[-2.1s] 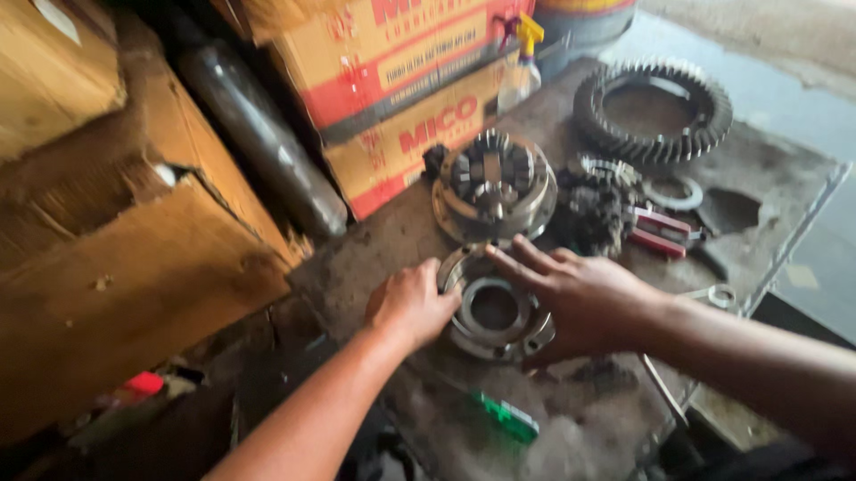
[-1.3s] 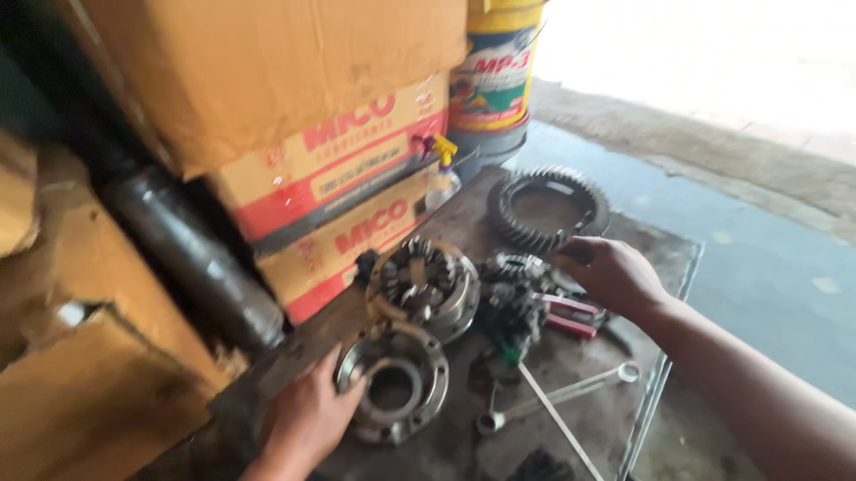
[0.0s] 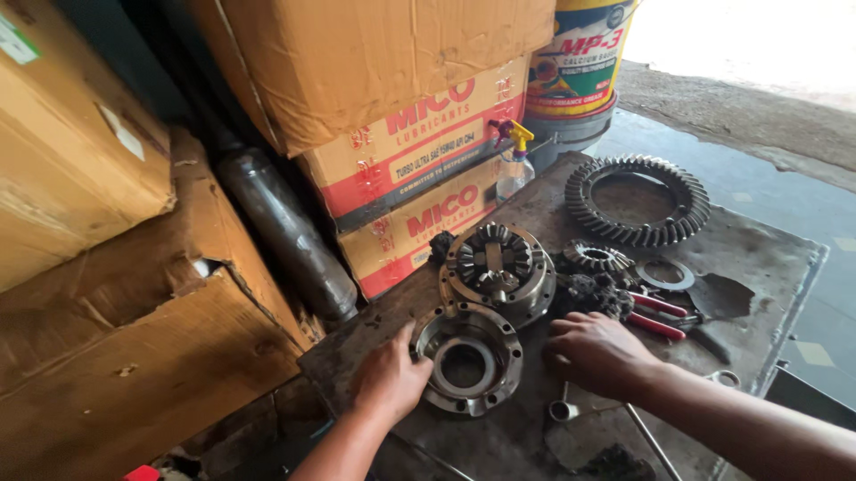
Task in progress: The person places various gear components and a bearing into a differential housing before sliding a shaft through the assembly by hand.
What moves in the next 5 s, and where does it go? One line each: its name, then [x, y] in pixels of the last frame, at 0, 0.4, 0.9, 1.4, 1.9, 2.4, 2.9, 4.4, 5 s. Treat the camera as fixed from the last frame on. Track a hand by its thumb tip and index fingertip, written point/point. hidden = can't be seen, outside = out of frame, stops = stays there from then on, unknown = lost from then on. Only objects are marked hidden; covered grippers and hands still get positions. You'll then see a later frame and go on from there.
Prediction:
round steel differential case half with bolt holes: [465, 359] [473, 368] [474, 357] [477, 362] [473, 371] [474, 363] [477, 366] [473, 368] [489, 356]
left hand: [428, 357]/[408, 320] [431, 352]/[430, 313] [440, 343]/[413, 317] [435, 346]/[429, 331] [486, 365]/[462, 308] [461, 357]/[438, 309] [454, 355]/[440, 308] [521, 397]/[458, 310] [521, 386]/[472, 305]
right hand: [554, 366]/[551, 361] [542, 359]/[532, 343] [555, 380]/[549, 359] [526, 337]/[511, 330] [525, 380]/[506, 331] [527, 441]/[519, 341] [517, 424]/[505, 319] [503, 332]/[513, 323] [519, 333]/[522, 324]

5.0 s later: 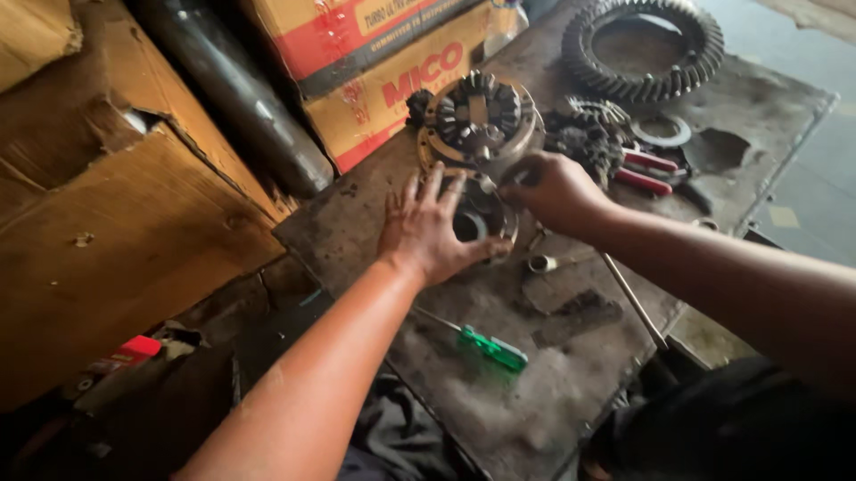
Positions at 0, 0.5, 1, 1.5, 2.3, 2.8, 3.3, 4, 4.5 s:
left hand: [504, 248]/[456, 169] [505, 239]/[457, 171] [501, 253]/[455, 176] [468, 250]/[436, 166] [465, 249]/[439, 172] [462, 235]/[437, 172] [494, 286]/[480, 191] [509, 280]/[469, 194] [505, 276]/[461, 193]
right hand: [505, 196]/[508, 189] [504, 205]/[514, 193] [511, 213]/[510, 204] [501, 200]/[506, 192] [505, 211]/[507, 199] [504, 215]/[509, 198] [512, 218]/[508, 200] [510, 218]/[492, 196] [516, 229]/[494, 200]

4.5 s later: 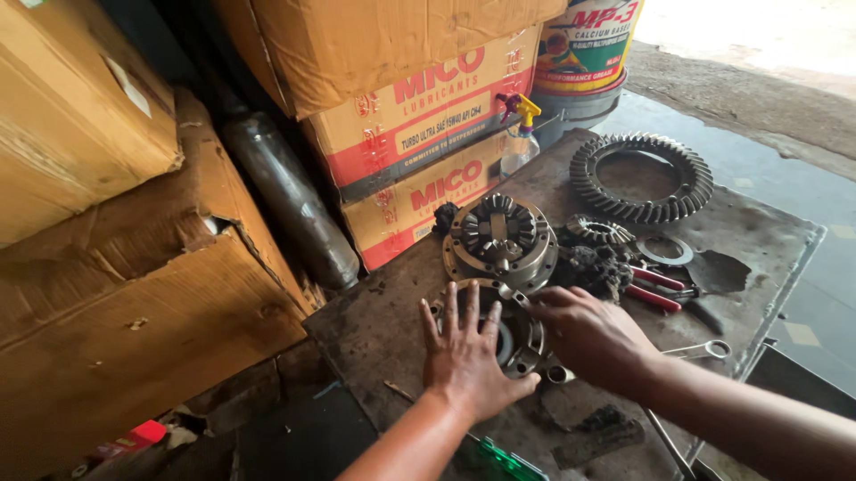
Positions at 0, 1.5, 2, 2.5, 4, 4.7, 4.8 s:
left hand: [535, 381]/[492, 296] [537, 375]/[494, 294] [534, 374]/[491, 296] [540, 376]/[492, 299] [516, 303]/[501, 287] [539, 351]/[485, 274] [538, 351]/[483, 275]
right hand: [545, 334]/[523, 305] [534, 361]/[506, 317] [527, 366]/[518, 300] [543, 329]/[523, 305] [528, 287]/[520, 286] [520, 298]/[529, 288] [508, 289]/[522, 283]

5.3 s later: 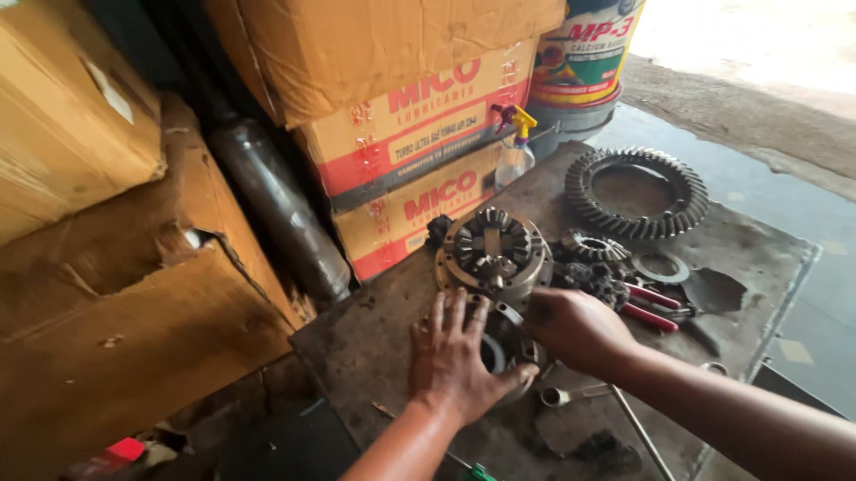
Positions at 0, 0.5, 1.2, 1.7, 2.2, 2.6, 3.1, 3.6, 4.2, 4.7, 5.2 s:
right hand: [519, 318]/[528, 313] [516, 316]/[527, 306] [524, 323]/[525, 306] [514, 311]/[522, 296] [506, 300]/[525, 297] [511, 304]/[525, 307] [512, 317]/[522, 318] [527, 328]/[539, 326] [525, 318]/[537, 314] [515, 317]/[529, 312] [513, 319]/[521, 310]

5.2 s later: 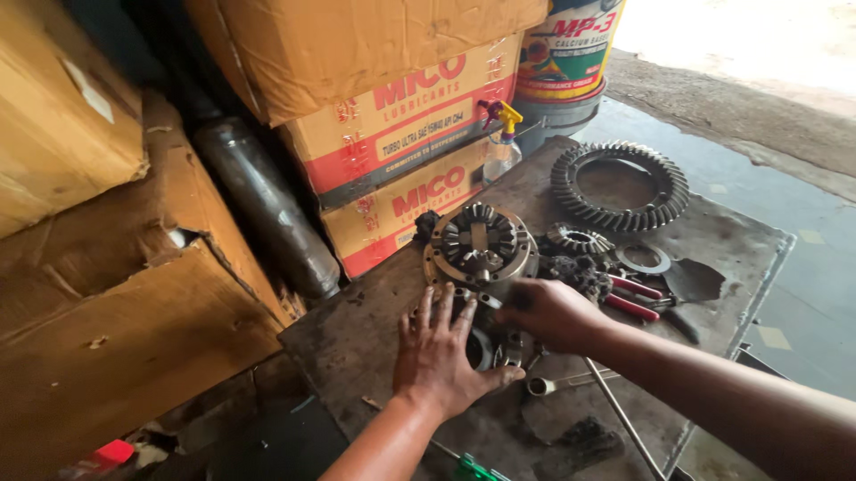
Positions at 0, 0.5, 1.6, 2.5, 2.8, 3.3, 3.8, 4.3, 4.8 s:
left hand: [522, 377]/[466, 289] [521, 373]/[461, 287] [516, 368]/[462, 288] [525, 376]/[465, 291] [523, 371]/[464, 290] [520, 370]/[464, 289] [518, 363]/[460, 287] [516, 355]/[456, 283] [522, 361]/[462, 284]
right hand: [496, 316]/[505, 308] [500, 319]/[508, 314] [504, 319]/[513, 318] [510, 316]/[521, 314] [505, 313]/[517, 308] [509, 326]/[516, 325] [514, 330]/[523, 334] [523, 320]/[519, 328] [515, 319]/[513, 308]

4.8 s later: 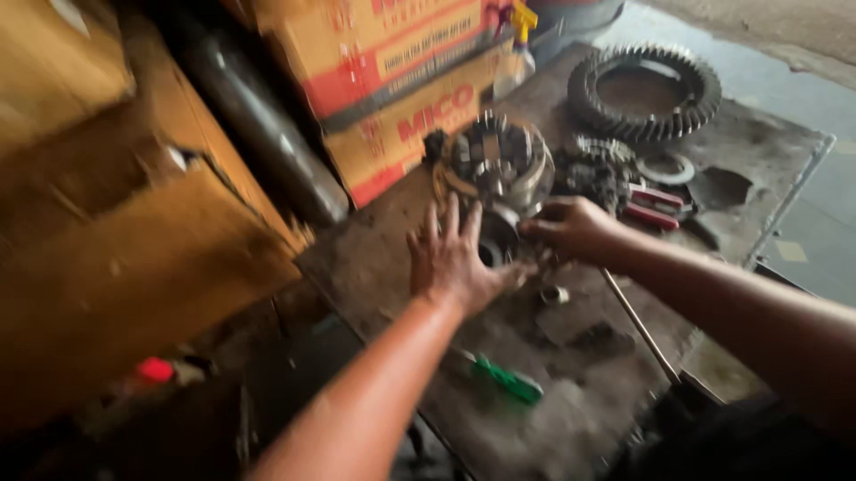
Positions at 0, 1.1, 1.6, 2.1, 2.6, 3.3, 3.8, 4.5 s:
right hand: [526, 229]/[525, 220] [522, 221]/[526, 217] [524, 224]/[529, 224] [530, 223]/[528, 223] [526, 225]/[529, 226] [519, 226]/[525, 221] [512, 213]/[522, 209] [504, 209]/[510, 201]

